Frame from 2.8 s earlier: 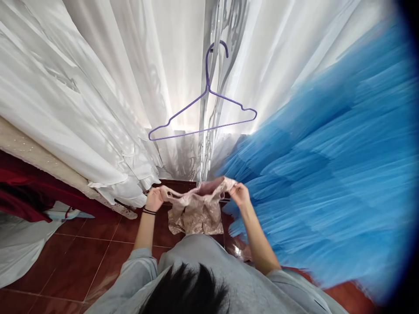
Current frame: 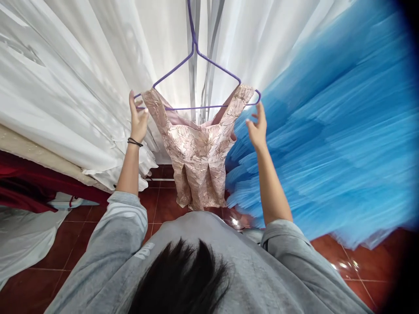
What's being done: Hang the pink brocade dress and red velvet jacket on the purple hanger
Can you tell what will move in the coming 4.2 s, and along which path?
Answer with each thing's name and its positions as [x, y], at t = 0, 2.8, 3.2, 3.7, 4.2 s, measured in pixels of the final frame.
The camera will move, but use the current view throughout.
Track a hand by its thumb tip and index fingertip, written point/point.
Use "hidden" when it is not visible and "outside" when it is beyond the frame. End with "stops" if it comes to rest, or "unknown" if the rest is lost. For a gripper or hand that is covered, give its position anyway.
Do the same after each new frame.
red velvet jacket: hidden [209, 201] [201, 184] [197, 186] [202, 192]
left hand: [148, 109]/[142, 98] [201, 201]/[204, 198] [172, 177]/[174, 176] [167, 189]/[164, 185] [174, 199]/[174, 199]
right hand: [244, 120]/[255, 102] [215, 177]/[220, 180] [222, 177]/[222, 176] [222, 164]/[225, 168] [238, 165]/[235, 164]

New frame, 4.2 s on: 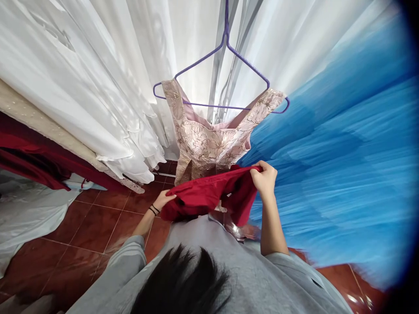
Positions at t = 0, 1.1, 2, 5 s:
pink brocade dress: [209, 153] [209, 153] [202, 159] [198, 189]
red velvet jacket: [209, 194] [174, 187] [136, 122] [215, 108]
purple hanger: [225, 68] [225, 68] [219, 70] [225, 40]
left hand: [179, 196]/[179, 197] [143, 163]/[143, 161] [129, 62]/[122, 56] [181, 79]/[177, 81]
right hand: [252, 171]/[249, 170] [206, 193]/[202, 177] [269, 91]/[271, 111] [319, 77]/[320, 77]

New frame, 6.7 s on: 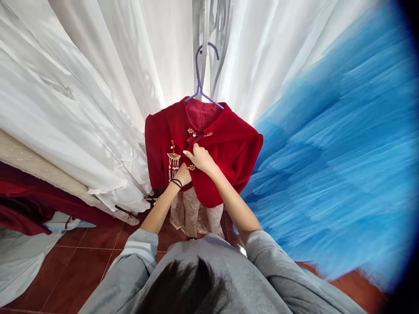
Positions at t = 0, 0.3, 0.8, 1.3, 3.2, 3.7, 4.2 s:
pink brocade dress: [195, 214] [195, 214] [195, 214] [195, 214] [199, 205] [201, 213] [197, 213]
right hand: [184, 149]/[190, 150] [190, 152]/[193, 154] [199, 133]/[197, 133] [203, 131]/[198, 125] [222, 205]/[222, 204] [240, 213]/[243, 212] [238, 196]/[243, 192]

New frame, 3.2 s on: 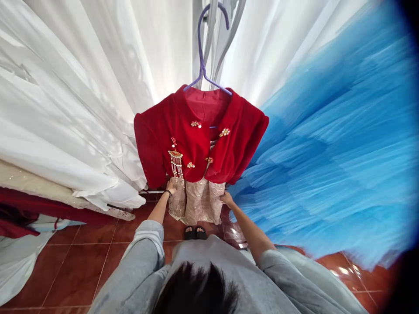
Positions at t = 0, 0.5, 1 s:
pink brocade dress: [196, 199] [199, 208] [196, 209]
right hand: [220, 198]/[220, 196] [238, 205]/[241, 205] [236, 189]/[240, 184]

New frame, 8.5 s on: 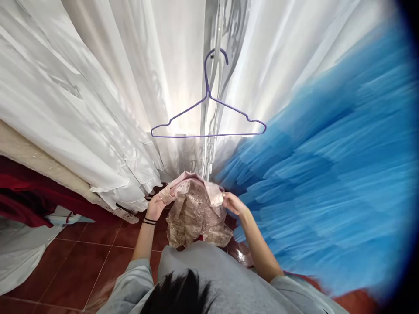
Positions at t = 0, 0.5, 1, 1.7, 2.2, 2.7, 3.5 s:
pink brocade dress: [195, 209] [189, 194] [193, 190] [218, 181] [214, 182] [214, 182] [201, 184]
left hand: [161, 196]/[166, 188] [148, 149]/[144, 145] [159, 135]/[154, 132] [158, 137]/[155, 135] [158, 138]/[156, 136] [153, 138]/[151, 136] [142, 112]/[141, 116]
right hand: [224, 192]/[223, 192] [222, 167]/[225, 157] [240, 159]/[243, 153] [273, 133]/[275, 127] [278, 129]/[277, 126] [249, 123]/[256, 125] [243, 127]/[241, 129]

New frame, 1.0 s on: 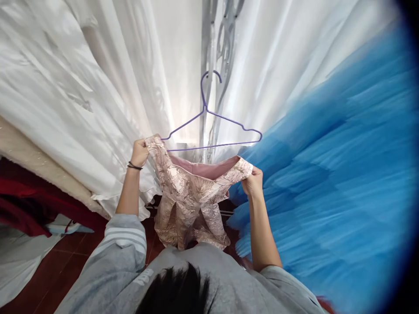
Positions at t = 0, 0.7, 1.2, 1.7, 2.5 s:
pink brocade dress: [192, 199] [217, 190] [214, 192] [213, 191] [200, 194]
left hand: [160, 145]/[156, 143] [159, 148]/[157, 146] [159, 149]/[158, 147] [155, 148]/[153, 146] [146, 125]/[145, 129]
right hand: [237, 169]/[241, 163] [269, 144]/[271, 138] [273, 140]/[272, 138] [246, 135]/[253, 136] [239, 138]/[238, 140]

